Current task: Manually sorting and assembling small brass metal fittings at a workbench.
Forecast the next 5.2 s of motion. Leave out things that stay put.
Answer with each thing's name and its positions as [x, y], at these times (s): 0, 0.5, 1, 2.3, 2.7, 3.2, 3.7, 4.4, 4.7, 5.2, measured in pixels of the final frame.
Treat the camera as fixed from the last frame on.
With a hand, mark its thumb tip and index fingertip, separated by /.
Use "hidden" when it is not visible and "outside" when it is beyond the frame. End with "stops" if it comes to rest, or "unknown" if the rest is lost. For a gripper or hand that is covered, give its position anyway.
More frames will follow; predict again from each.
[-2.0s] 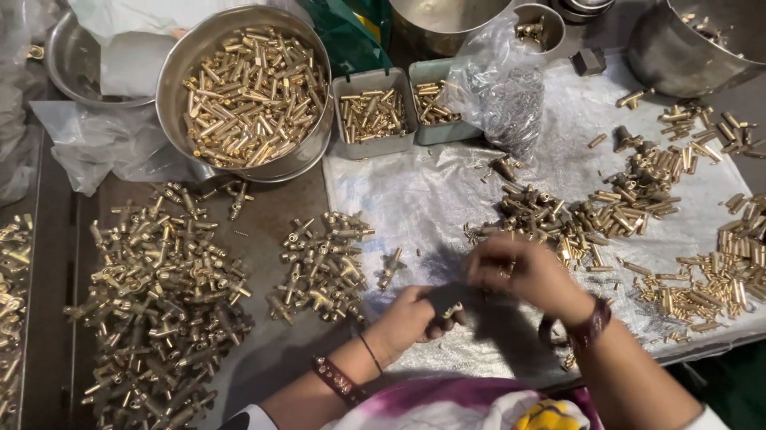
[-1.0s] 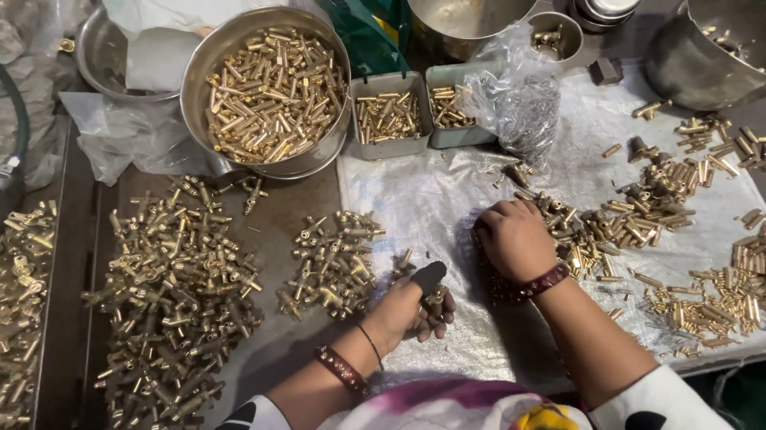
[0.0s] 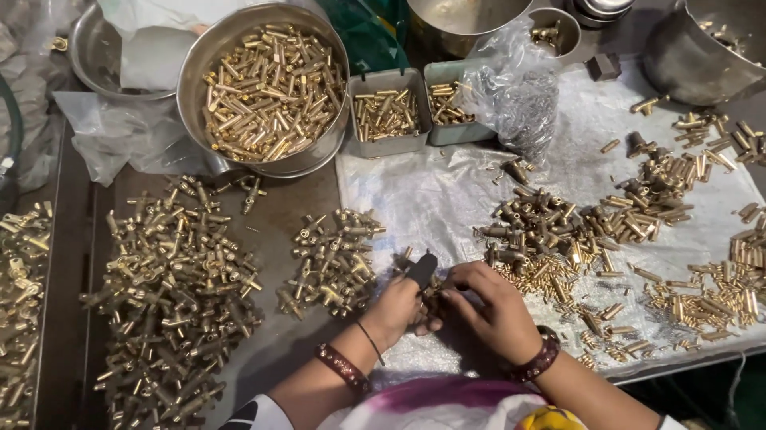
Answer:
brass cross-shaped fitting: [431, 299] [429, 303] [440, 320] [432, 327] [433, 332] [435, 337] [435, 335] [436, 331] [434, 335] [428, 328]
brass cross-shaped fitting: [443, 288] [439, 290] hidden [450, 289] [458, 296] [455, 303] [453, 299] [452, 296] [452, 297] [445, 303]
left hand: [425, 265]/[444, 293] [427, 272]/[445, 289] [448, 289]/[450, 310] [457, 301]/[464, 291] [452, 317]/[469, 294] [460, 319]/[466, 312] [454, 321]/[468, 308] [446, 317]/[466, 299] [447, 317]/[460, 308] [445, 294]/[454, 306]
right hand: [449, 298]/[452, 283] [448, 297]/[451, 281] [485, 286]/[490, 274] [508, 293]/[509, 278] [501, 299]/[506, 283] [470, 307]/[476, 296] [599, 235]/[617, 229] [486, 281]/[481, 270] [470, 288]/[465, 285] [508, 253]/[505, 236]

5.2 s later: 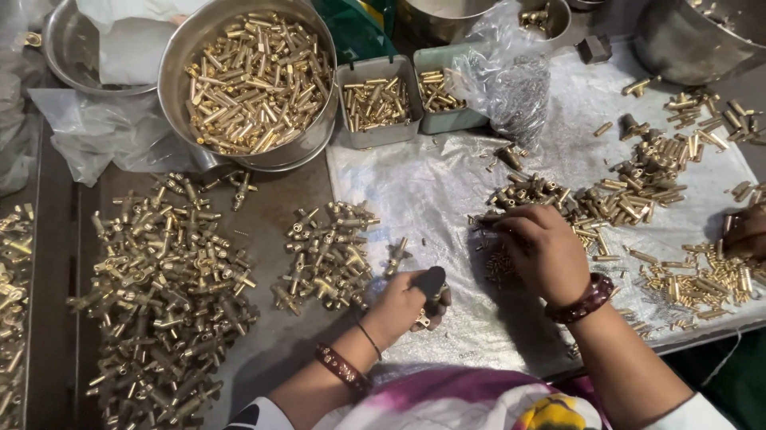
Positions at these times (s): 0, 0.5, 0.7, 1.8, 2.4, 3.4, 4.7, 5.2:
brass cross-shaped fitting: [439, 295] [433, 289] [429, 282] hidden hidden hidden hidden hidden
brass cross-shaped fitting: hidden hidden hidden hidden hidden [457, 271] [391, 250] hidden
left hand: [439, 286]/[448, 297] [435, 265]/[447, 294] [425, 259]/[441, 281] [447, 283]/[443, 310] [448, 290]/[457, 302] [449, 299]/[455, 264] [364, 278]/[374, 233] outside
right hand: [501, 243]/[497, 226] [492, 249]/[491, 235] [468, 275]/[463, 258] [508, 241]/[518, 226] [518, 250]/[530, 234] [475, 284]/[465, 274] [472, 282]/[461, 270] [473, 280]/[461, 270]

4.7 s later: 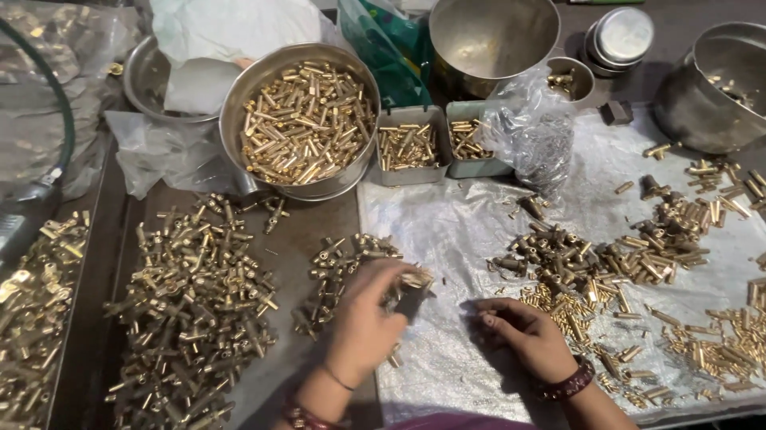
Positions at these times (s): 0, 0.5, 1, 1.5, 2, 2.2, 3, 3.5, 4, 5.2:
brass cross-shaped fitting: hidden hidden hidden hidden [475, 326] [460, 320] [482, 336] [469, 330] [460, 330] [462, 321]
left hand: [387, 306]/[400, 264] [11, 342]/[3, 335] [364, 296]/[371, 248] [468, 336]/[473, 303] [465, 347]/[470, 291] [470, 343]/[481, 316] [485, 354]/[497, 337] [472, 351]/[485, 334] [469, 348]/[478, 341] [475, 339]/[484, 329]
right hand: [489, 320]/[478, 307] [490, 319]/[478, 307] [523, 303]/[521, 289] [551, 286]/[560, 270] [515, 319]/[520, 293] [532, 290]/[533, 271] [587, 295]/[598, 284] [569, 290]/[576, 275] [475, 334]/[479, 322] [537, 314]/[534, 295]

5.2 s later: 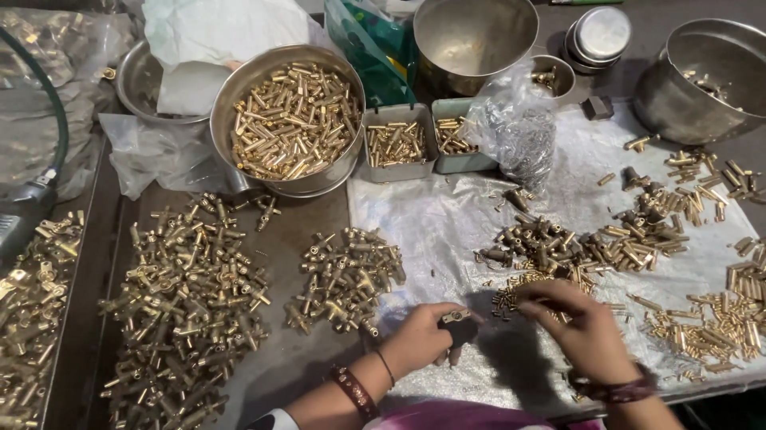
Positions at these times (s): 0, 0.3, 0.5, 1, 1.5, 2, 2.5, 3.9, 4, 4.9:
brass cross-shaped fitting: [455, 318] [461, 321] [464, 321] [462, 324] [455, 330] [447, 338] [439, 319] hidden hidden hidden
left hand: [468, 334]/[477, 325] [456, 343]/[472, 329] [458, 342]/[475, 328] [455, 343]/[470, 334] [465, 329]/[468, 343] [457, 316]/[463, 336] [440, 287]/[451, 306] [457, 324]/[468, 312] [459, 330]/[472, 315] [463, 330]/[472, 300]
right hand: [527, 308]/[524, 290] [492, 307]/[489, 297] [489, 305]/[484, 296] [485, 308]/[480, 300] [482, 325]/[477, 306] [497, 274]/[502, 263] [466, 322]/[463, 304] [493, 265]/[489, 247] [489, 262]/[490, 249] [482, 301]/[479, 289]

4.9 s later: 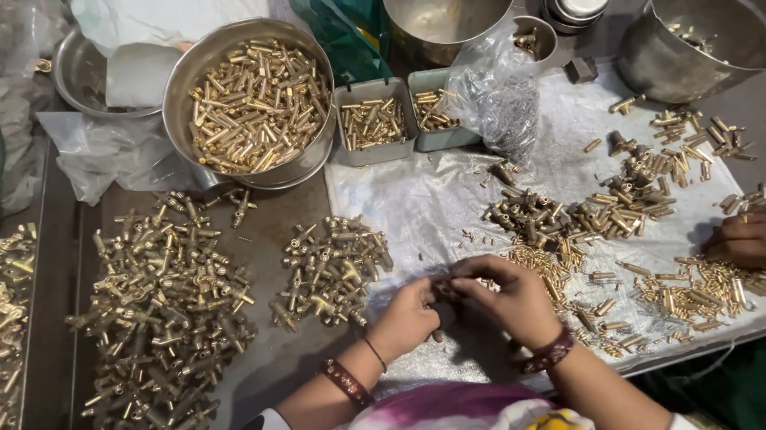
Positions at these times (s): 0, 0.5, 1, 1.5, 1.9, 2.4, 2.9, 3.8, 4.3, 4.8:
brass cross-shaped fitting: [445, 288] [438, 294] [445, 299] [443, 297] [445, 300] [441, 303] [436, 308] [425, 298] hidden hidden
left hand: [447, 313]/[454, 282] [445, 312]/[454, 295] [452, 319]/[465, 300] [443, 317]/[461, 296] [439, 321]/[456, 302] [448, 304]/[450, 320] [438, 286]/[445, 310] [417, 282]/[434, 290] [424, 278]/[438, 289] [436, 283]/[447, 308]
right hand: [464, 284]/[460, 271] [463, 285]/[466, 274] [558, 256]/[573, 242] [487, 273]/[482, 255] [461, 286]/[459, 283] [466, 299]/[461, 283] [495, 245]/[494, 236] [436, 304]/[435, 286] [437, 304]/[439, 288] [500, 249]/[508, 236]

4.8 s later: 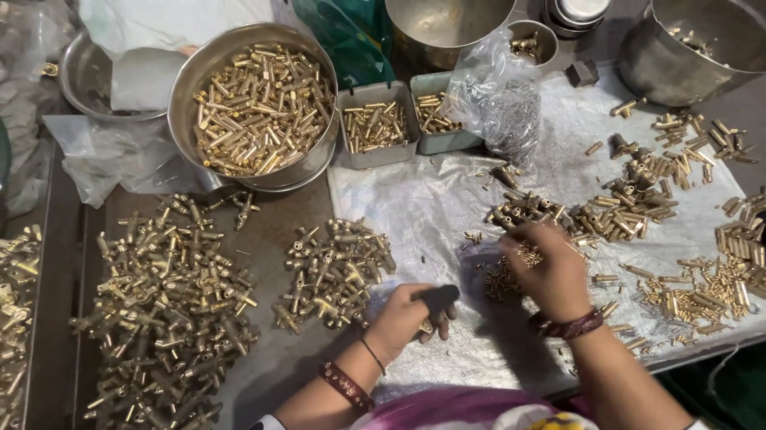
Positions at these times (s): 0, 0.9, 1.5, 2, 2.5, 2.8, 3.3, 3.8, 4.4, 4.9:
brass cross-shaped fitting: hidden [436, 286] [433, 296] [441, 301] [441, 297] [447, 293] [445, 297] [441, 298] [437, 300] [422, 290]
left hand: [437, 283]/[449, 307] [450, 303]/[457, 290] [446, 314]/[457, 299] [448, 314]/[465, 300] [453, 311]/[463, 305] [450, 316]/[460, 298] [446, 318]/[455, 305] [446, 310]/[458, 307] [439, 285]/[450, 309] [416, 263]/[433, 279]
right hand: [501, 248]/[509, 235] [490, 268]/[493, 256] [463, 291]/[461, 279] [540, 224]/[545, 214] [517, 245]/[515, 228] [466, 291]/[455, 272] [462, 288]/[452, 277] [485, 238]/[479, 222] [468, 234]/[473, 227] [449, 280]/[447, 266]

